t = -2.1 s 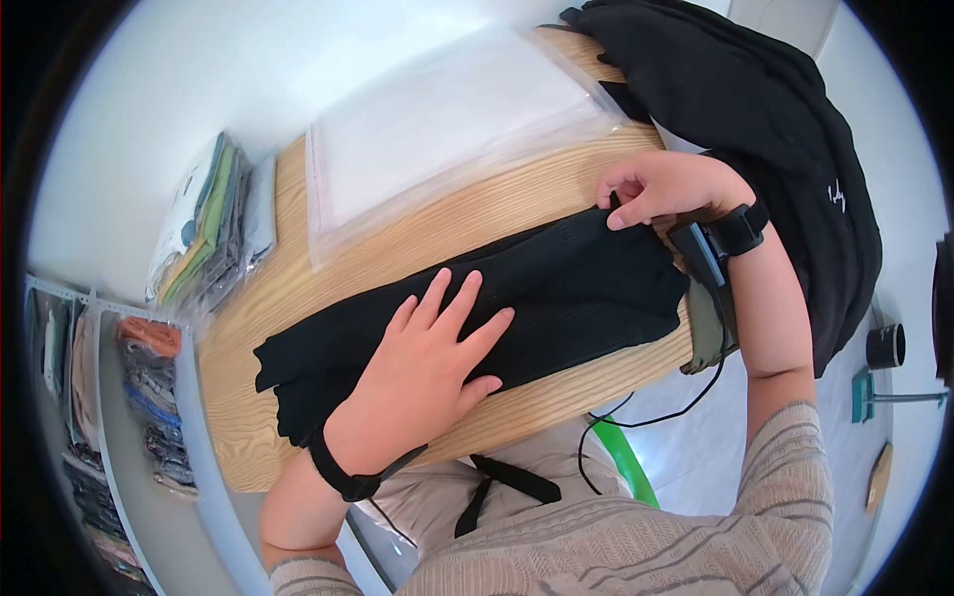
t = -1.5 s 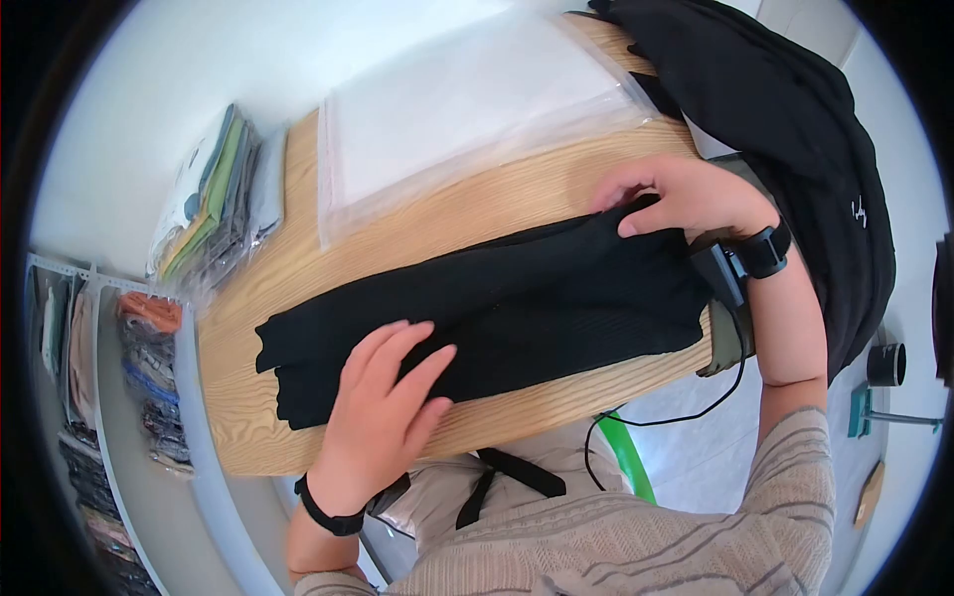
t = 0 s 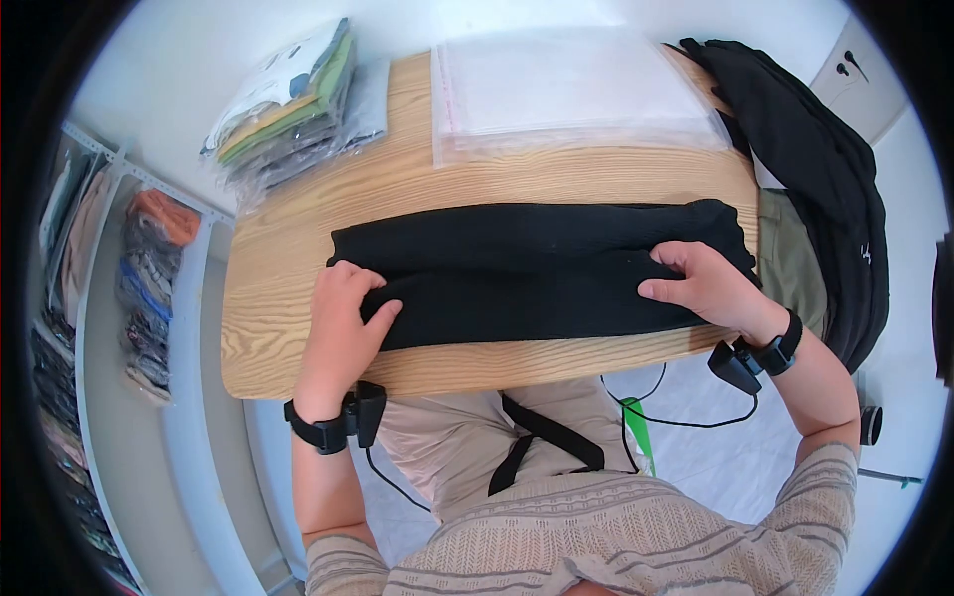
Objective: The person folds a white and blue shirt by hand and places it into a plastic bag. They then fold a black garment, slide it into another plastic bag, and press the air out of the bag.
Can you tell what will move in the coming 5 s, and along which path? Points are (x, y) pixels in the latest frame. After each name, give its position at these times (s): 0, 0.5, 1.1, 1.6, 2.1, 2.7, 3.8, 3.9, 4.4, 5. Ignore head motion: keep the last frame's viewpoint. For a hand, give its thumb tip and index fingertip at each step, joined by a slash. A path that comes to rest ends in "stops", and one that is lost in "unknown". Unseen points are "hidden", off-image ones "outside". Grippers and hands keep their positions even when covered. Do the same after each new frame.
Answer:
black knit garment: (537, 273) (531, 280) (520, 288) (523, 286) (521, 290) (553, 293) (572, 281) (571, 282) (578, 287) (597, 287)
left hand: (385, 305)/(376, 281) (361, 350)/(368, 335) (358, 356)/(381, 319) (362, 339)/(348, 318) (348, 321)/(340, 287) (364, 350)/(355, 319) (390, 234)/(381, 206) (391, 213)/(379, 190) (520, 318)/(536, 293) (592, 321)/(597, 276)
right hand: (640, 289)/(654, 284) (652, 300)/(657, 285) (676, 335)/(673, 315) (658, 313)/(663, 288) (646, 291)/(662, 283) (664, 294)/(685, 296) (679, 231)/(675, 217) (673, 225)/(672, 217) (635, 227)/(638, 212) (642, 214)/(630, 221)

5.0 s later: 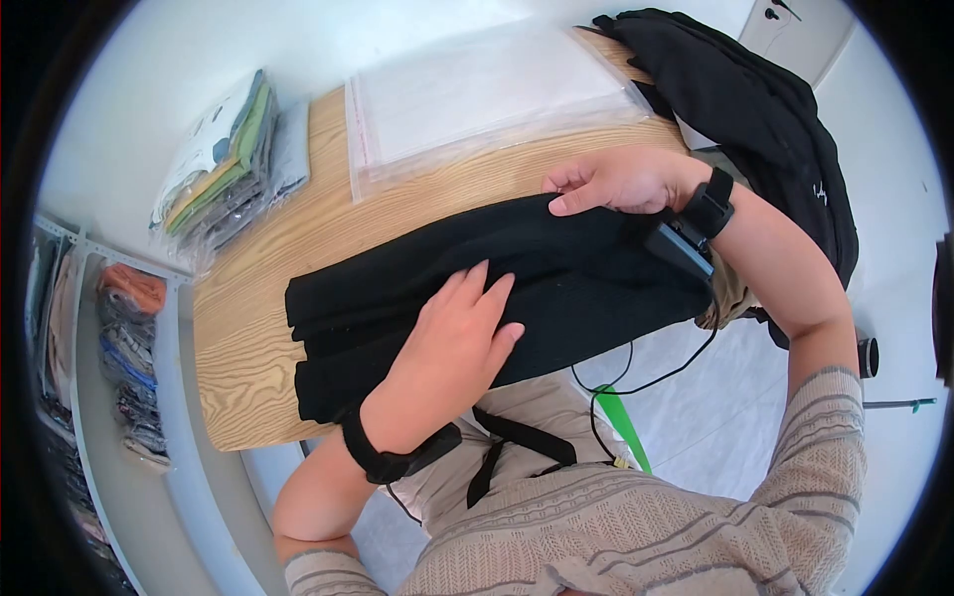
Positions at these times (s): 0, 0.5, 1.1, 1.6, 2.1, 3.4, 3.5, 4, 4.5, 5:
black knit garment: (514, 291) (533, 289) (516, 277) (521, 284) (518, 284) (469, 311) (472, 318) (463, 321) (451, 326) (452, 327)
left hand: (511, 326)/(509, 281) (530, 309)/(524, 261) (533, 326)/(546, 301) (530, 331)/(542, 309) (535, 343)/(544, 299) (523, 395)/(519, 337) (429, 376)/(425, 350) (300, 332)/(305, 319) (278, 331)/(285, 307) (291, 359)/(299, 329)
right hand: (549, 208)/(543, 217) (553, 211)/(541, 219) (611, 178)/(607, 181) (647, 211)/(644, 202) (591, 290)/(605, 275) (542, 317)/(511, 289) (545, 314)/(522, 297) (546, 308)/(519, 295) (551, 309)/(521, 297) (567, 298)/(527, 294)

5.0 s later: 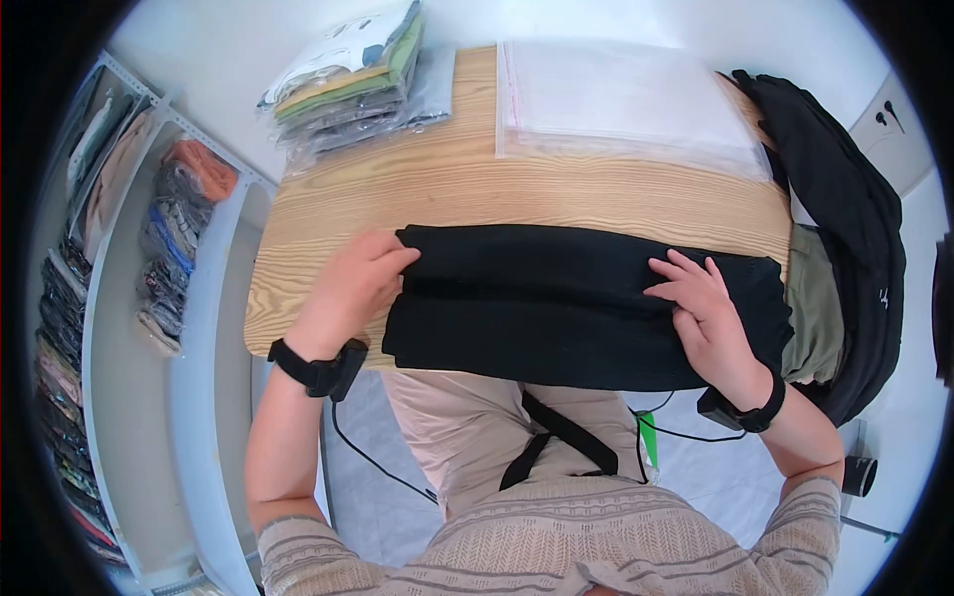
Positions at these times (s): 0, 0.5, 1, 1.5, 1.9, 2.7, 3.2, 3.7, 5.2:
black knit garment: (581, 304) (578, 317) (620, 318) (629, 326) (622, 327) (589, 303) (553, 332) (569, 314) (707, 263)
left hand: (390, 282)/(414, 254) (369, 309)/(390, 282) (469, 353)/(478, 286) (492, 365)/(481, 302) (491, 366)/(480, 302) (421, 360)/(404, 317) (368, 380)/(404, 368) (384, 353)/(395, 340) (678, 311)/(684, 233)
right hand: (683, 313)/(652, 298) (678, 319)/(650, 306) (661, 337)/(652, 307) (748, 267)/(753, 271) (724, 315)/(733, 273) (631, 321)/(647, 271) (548, 374)/(558, 314) (540, 373)/(551, 317) (616, 318)/(590, 292)

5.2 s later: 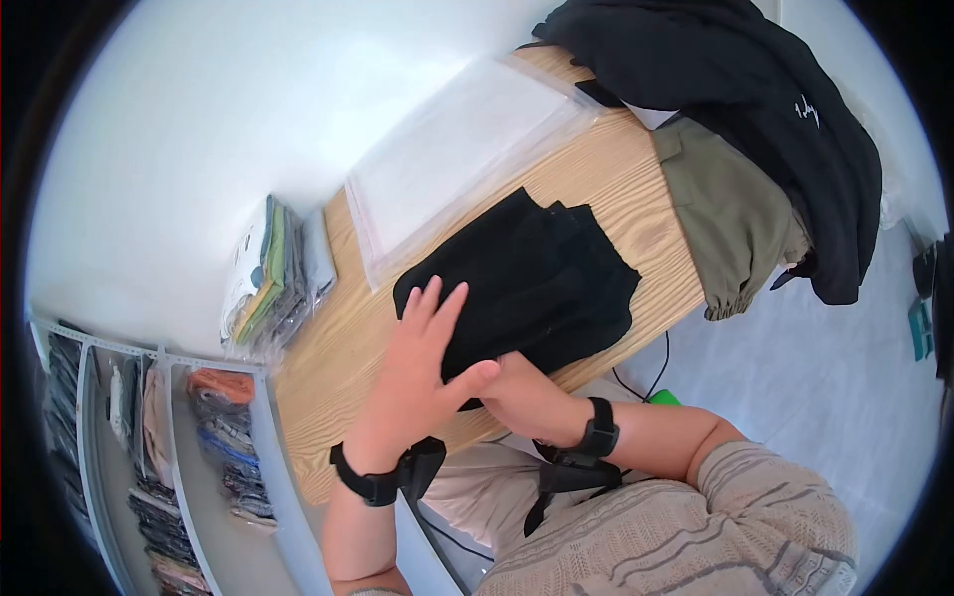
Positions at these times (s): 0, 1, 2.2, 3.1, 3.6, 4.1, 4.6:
black knit garment: (519, 286) (510, 292) (502, 285) (525, 292) (513, 298) (524, 303) (556, 301)
left hand: (489, 360)/(461, 291) (503, 382)/(498, 336) (568, 382)/(525, 344) (520, 363)/(499, 345) (518, 366)/(499, 343) (512, 399)/(506, 374) (543, 409)/(546, 330)
right hand: (456, 389)/(438, 377) (499, 239)/(518, 259) (494, 184)/(490, 216) (586, 247)/(599, 254) (578, 325)/(560, 307) (615, 347)/(594, 329) (650, 345)/(644, 337)

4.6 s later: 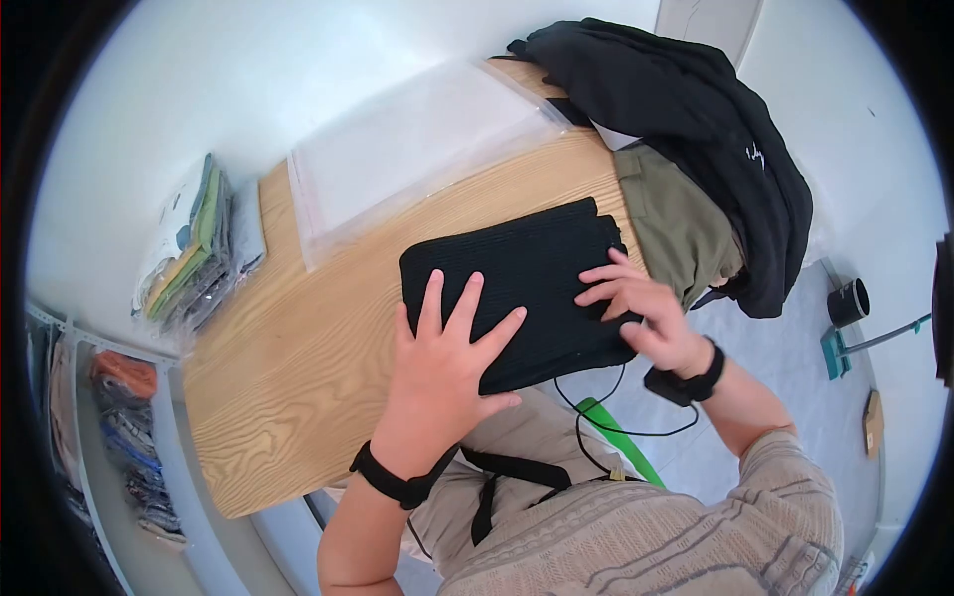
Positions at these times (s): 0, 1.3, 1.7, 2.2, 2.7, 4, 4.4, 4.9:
black knit garment: (519, 291) (521, 311) (521, 311) (521, 311) (521, 311) (571, 330) (553, 332) (549, 341)
clear plastic bag: (417, 146) (417, 146) (413, 138) (410, 135) (380, 197) (364, 324) stops
left hand: (507, 399)/(521, 313) (330, 256)/(329, 232) (341, 232)/(342, 233) (330, 219)/(329, 217) (402, 262)/(401, 243) (532, 428)/(529, 389) (541, 430)/(508, 382) (536, 434)/(509, 386)
right hand: (621, 330)/(614, 324) (578, 368)/(526, 326) (576, 367)/(533, 325) (576, 364)/(532, 326) (575, 365)/(533, 326) (652, 371)/(603, 347) (629, 331)/(579, 317) (621, 356)/(591, 332)

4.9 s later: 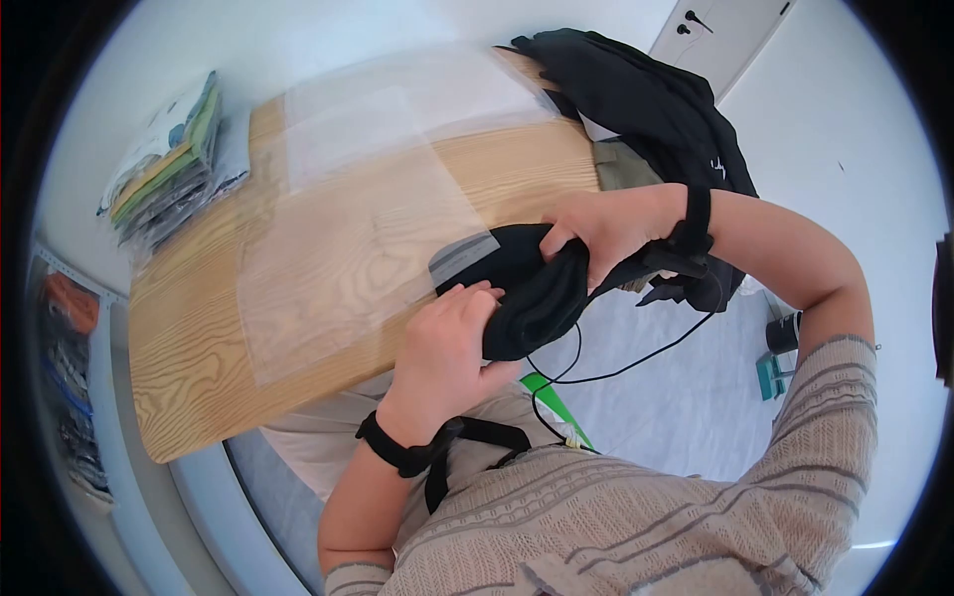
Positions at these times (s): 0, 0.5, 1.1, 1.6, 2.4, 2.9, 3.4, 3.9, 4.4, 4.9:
black knit garment: (522, 286) (657, 228) (602, 251) (579, 267) (485, 270) (454, 181) (456, 214) (446, 214) (422, 193) (389, 144)
clear plastic bag: (358, 235) (353, 229) (368, 215) (378, 220) (390, 206) (405, 196) (409, 211) (412, 194) (413, 183) (417, 169)
left hand: (513, 360)/(494, 305) (349, 367)/(333, 302) (374, 369)/(365, 320) (345, 327)/(349, 271) (392, 309)/(398, 231) (506, 320)/(517, 255) (534, 376)/(543, 350) (512, 361)/(503, 327) (494, 361)/(481, 339) (499, 375)/(484, 370)
right hand: (594, 297)/(568, 274) (645, 293)/(643, 244) (635, 253)/(591, 246) (581, 357)/(569, 295) (494, 314)/(504, 273) (431, 194)/(476, 173) (497, 185)/(498, 196) (493, 189)/(484, 203) (462, 184)/(436, 187) (393, 150)/(373, 146)

